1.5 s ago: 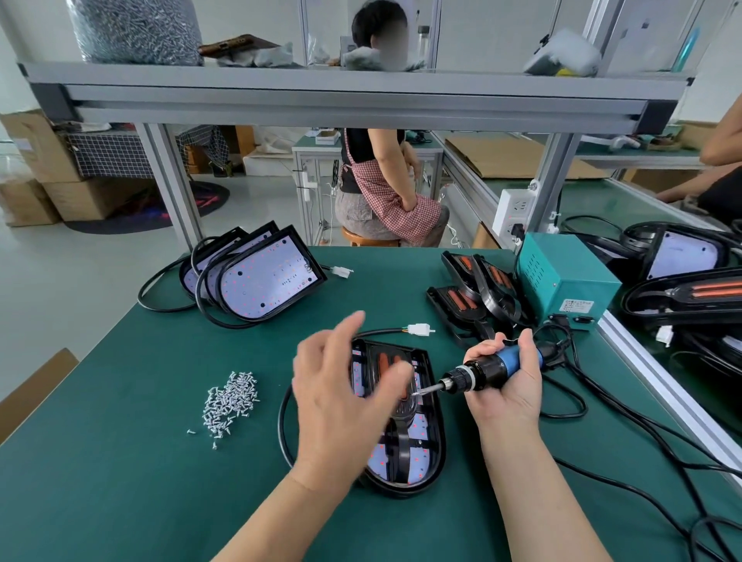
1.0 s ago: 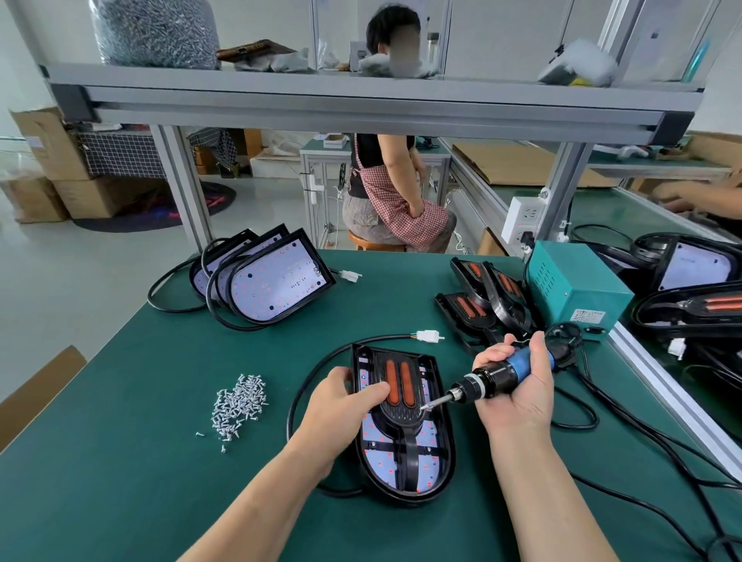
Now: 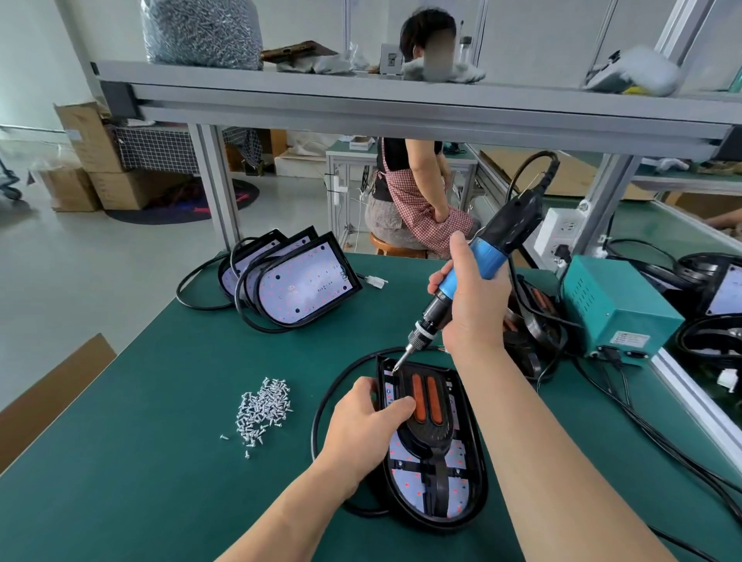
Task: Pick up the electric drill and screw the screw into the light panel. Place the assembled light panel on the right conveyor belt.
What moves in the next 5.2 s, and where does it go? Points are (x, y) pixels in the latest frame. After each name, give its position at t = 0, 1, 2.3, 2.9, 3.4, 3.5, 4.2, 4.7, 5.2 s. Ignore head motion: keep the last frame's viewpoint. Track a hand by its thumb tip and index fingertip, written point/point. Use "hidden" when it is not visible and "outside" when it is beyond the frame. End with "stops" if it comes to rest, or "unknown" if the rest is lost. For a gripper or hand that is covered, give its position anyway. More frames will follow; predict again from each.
blue and black electric screwdriver: (473, 267) (453, 264) (500, 251) (573, 396) (574, 390) (572, 392) (580, 402) (592, 405) (592, 405)
assembled light panel with orange-striped cover: (431, 443) (431, 443) (431, 441) (430, 441) (430, 442) (431, 443) (417, 437) (421, 452) (408, 412)
left hand: (415, 399)/(399, 391) (415, 396)/(400, 391) (417, 397)/(397, 385) (419, 395)/(393, 381) (418, 394)/(390, 378) (418, 396)/(394, 385) (375, 398)/(354, 405) (381, 395)/(363, 399) (361, 366)/(345, 383)
right hand: (453, 234)/(462, 246) (418, 253)/(433, 254) (459, 236)/(469, 231) (572, 351)/(570, 366) (539, 379)/(602, 383) (537, 385)/(610, 379) (521, 389)/(537, 367) (472, 383)/(487, 326) (459, 373)/(442, 355)

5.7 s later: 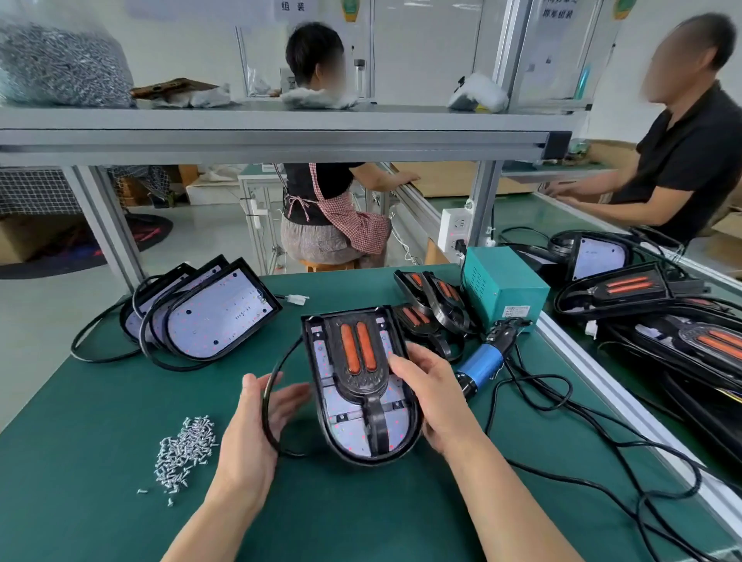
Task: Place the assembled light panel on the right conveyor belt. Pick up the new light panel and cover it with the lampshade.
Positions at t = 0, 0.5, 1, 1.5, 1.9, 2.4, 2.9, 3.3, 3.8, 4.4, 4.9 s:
assembled light panel with orange-striped cover: (363, 384) (468, 320) (633, 305) (630, 316) (620, 309) (605, 310) stops
white LED panel with black rim and cable: (218, 314) (218, 314) (218, 314) (218, 314) (218, 314) (218, 314) (218, 314) (218, 314) (218, 314) (223, 313) (257, 315)
left hand: (251, 375)/(288, 374) (271, 386)/(298, 389) (283, 389)/(304, 393) (285, 393)/(305, 393) (291, 394)/(307, 392) (294, 392)/(311, 392) (306, 391)/(316, 393) (310, 399)/(313, 394) (216, 322)/(188, 298) (175, 309)/(168, 309) (211, 308)/(206, 320)
right hand: (386, 357)/(375, 346) (508, 307)/(506, 298) (677, 317)/(687, 322) (618, 329)/(666, 349) (612, 328)/(672, 342) (521, 327)/(544, 310) (340, 373)/(355, 338) (335, 385)/(329, 364) (333, 384)/(320, 375) (334, 384)/(319, 376) (335, 373)/(325, 365)

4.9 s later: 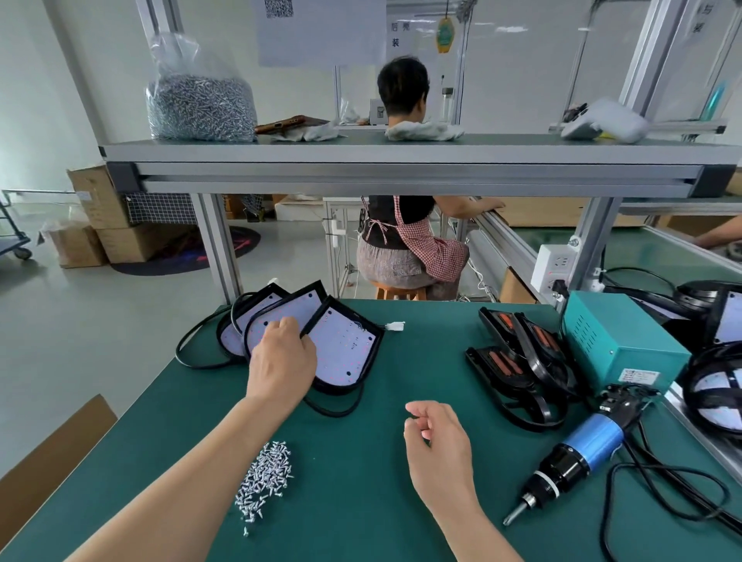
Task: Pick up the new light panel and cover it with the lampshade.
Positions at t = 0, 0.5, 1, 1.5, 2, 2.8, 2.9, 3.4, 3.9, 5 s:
white LED panel with black rim and cable: (339, 345) (398, 420) (408, 459) (404, 469) (410, 475) (378, 476) (378, 480) (373, 471) (409, 489) (415, 495)
black lampshade with orange stripes: (545, 351) (545, 351) (545, 351) (545, 351) (541, 352) (406, 427) (408, 447) (409, 445) (410, 467) (414, 471)
left hand: (297, 333)/(292, 346) (364, 427)/(349, 446) (371, 485)/(348, 500) (374, 450)/(358, 387) (369, 427)/(355, 389) (353, 414)/(357, 389) (353, 414)/(359, 389) (366, 419)/(364, 397) (370, 436)/(369, 411) (271, 432)/(278, 433)
right hand: (413, 419)/(403, 409) (418, 418)/(429, 378) (446, 441)/(434, 386) (446, 442)/(431, 419) (550, 375)/(562, 366) (400, 504)/(407, 506) (394, 537)/(400, 525) (374, 535)/(385, 536) (453, 404)/(454, 373) (445, 424)/(440, 388)

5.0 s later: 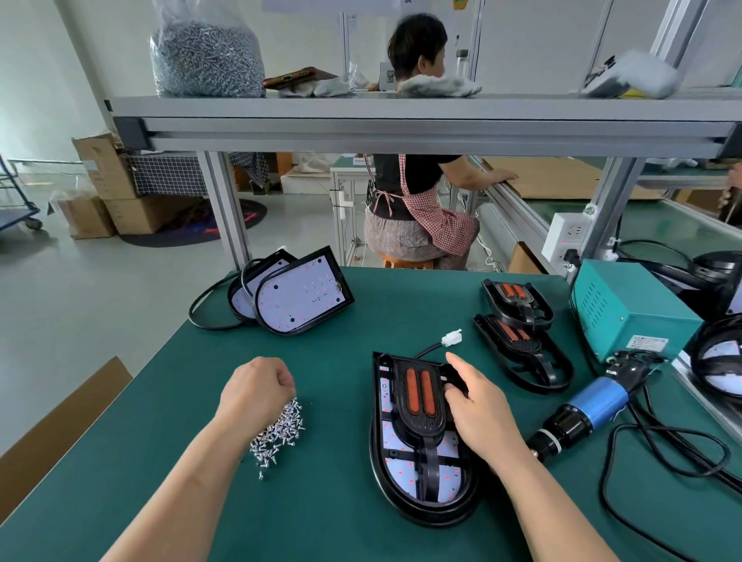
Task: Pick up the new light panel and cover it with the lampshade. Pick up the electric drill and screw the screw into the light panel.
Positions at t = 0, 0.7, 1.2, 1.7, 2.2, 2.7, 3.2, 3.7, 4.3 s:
blue and black electric screwdriver: (594, 404) (594, 404) (590, 401) (620, 406) (592, 376) (549, 326) (556, 349) stops
white LED panel with black rim and cable: (422, 443) (420, 449) (437, 448) stops
small silver screw: hidden hidden hidden hidden hidden (346, 372) (433, 389) (444, 393) (445, 396)
left hand: (283, 388)/(289, 389) (298, 368)/(304, 373) (328, 384)/(333, 375) (330, 386)/(337, 380) (332, 385)/(342, 379) (341, 381)/(351, 379) (422, 391)/(428, 405) (437, 392)/(443, 401) (438, 399)/(447, 405)
right hand: (451, 384)/(447, 350) (443, 375)/(436, 358) (557, 390)/(611, 392) (599, 388)/(633, 398) (587, 339)/(562, 331) (534, 295)/(519, 288) (554, 306)/(555, 320) (551, 309)/(551, 323) (546, 312)/(549, 327)

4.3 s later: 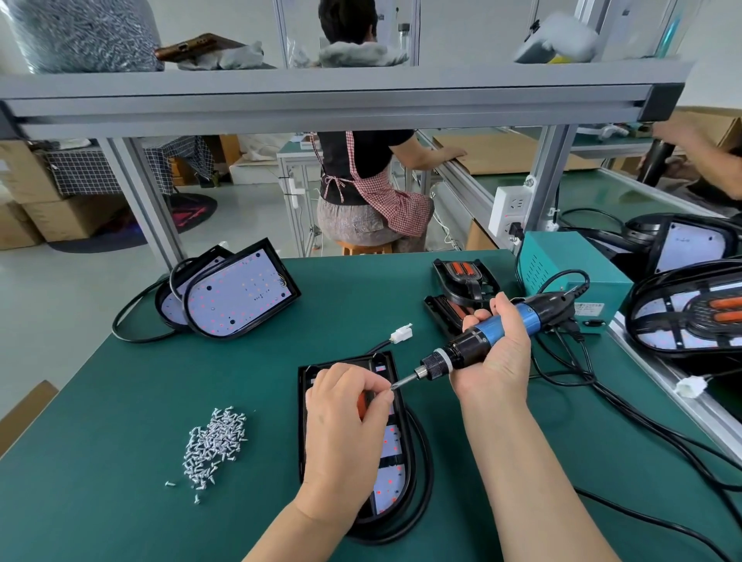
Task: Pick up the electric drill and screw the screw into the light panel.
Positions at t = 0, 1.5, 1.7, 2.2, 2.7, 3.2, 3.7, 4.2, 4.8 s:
blue and black electric screwdriver: (494, 331) (488, 340) (492, 340) (509, 313) (467, 258) (451, 260) (432, 262) (419, 270) (490, 282)
white LED panel with black rim and cable: (387, 447) (387, 447) (387, 447) (361, 451) (356, 446) (355, 444) (355, 444) (354, 446) (351, 452)
black lampshade with orange stripes: (385, 426) (385, 426) (385, 426) (359, 429) (353, 425) (350, 424) (349, 423) (347, 424) (340, 435)
small silver screw: (391, 388) (388, 388) (386, 386) (400, 390) (393, 372) (389, 375) (387, 375) (386, 376) hidden
left hand: (384, 391)/(392, 398) (382, 391)/(388, 391) (373, 381)/(349, 352) (362, 396)/(327, 366) (362, 395)/(341, 375) stops
right hand: (488, 289)/(492, 304) (482, 300)/(484, 313) (488, 298)/(490, 311) (504, 271)/(507, 283) (436, 238)/(450, 243) (418, 244)/(434, 248) (394, 254)/(414, 253) (381, 266)/(390, 255) (465, 245)/(476, 251)

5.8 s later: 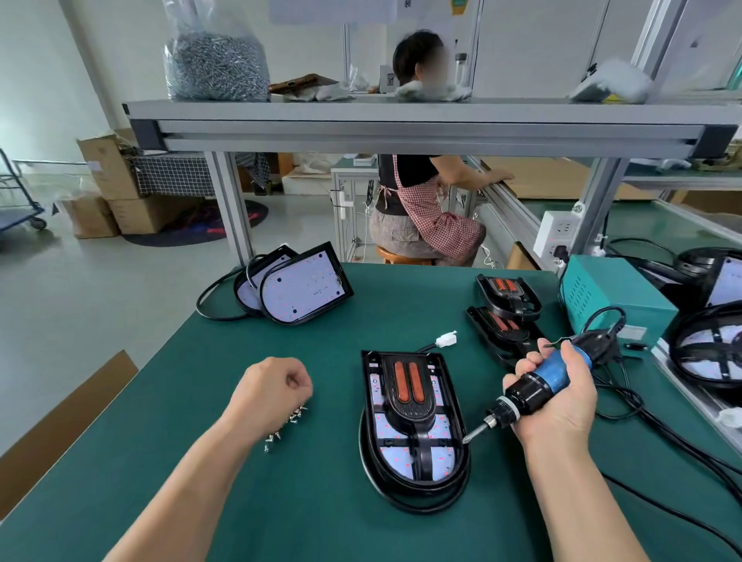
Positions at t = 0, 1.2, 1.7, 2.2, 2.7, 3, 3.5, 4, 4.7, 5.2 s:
blue and black electric screwdriver: (553, 373) (530, 369) (511, 365) (511, 365) (513, 360) (546, 351) (539, 309) (503, 312) (505, 317) (496, 326)
black lampshade with orange stripes: (410, 409) (410, 409) (410, 409) (410, 409) (410, 409) (410, 409) (411, 403) (412, 402) (416, 397) (418, 394)
small silver screw: hidden (395, 391) (416, 397) (410, 386) (428, 386) (435, 400) (451, 424) (443, 433) hidden hidden
left hand: (301, 390)/(308, 394) (385, 400)/(398, 398) (407, 401)/(411, 398) (400, 392)/(407, 388) (421, 391)/(431, 380) (366, 352)/(347, 339) (418, 392)/(370, 374) (418, 390)/(370, 369) (413, 398)/(383, 373) (414, 395)/(379, 367)
right hand: (553, 340)/(538, 344) (535, 331)/(524, 341) (517, 325)/(509, 347) (507, 327)/(503, 347) (509, 325)/(508, 338) (544, 313)/(545, 324) (502, 293)/(514, 295) (464, 302)/(477, 295) (463, 318)/(475, 303) (453, 331)/(465, 324)

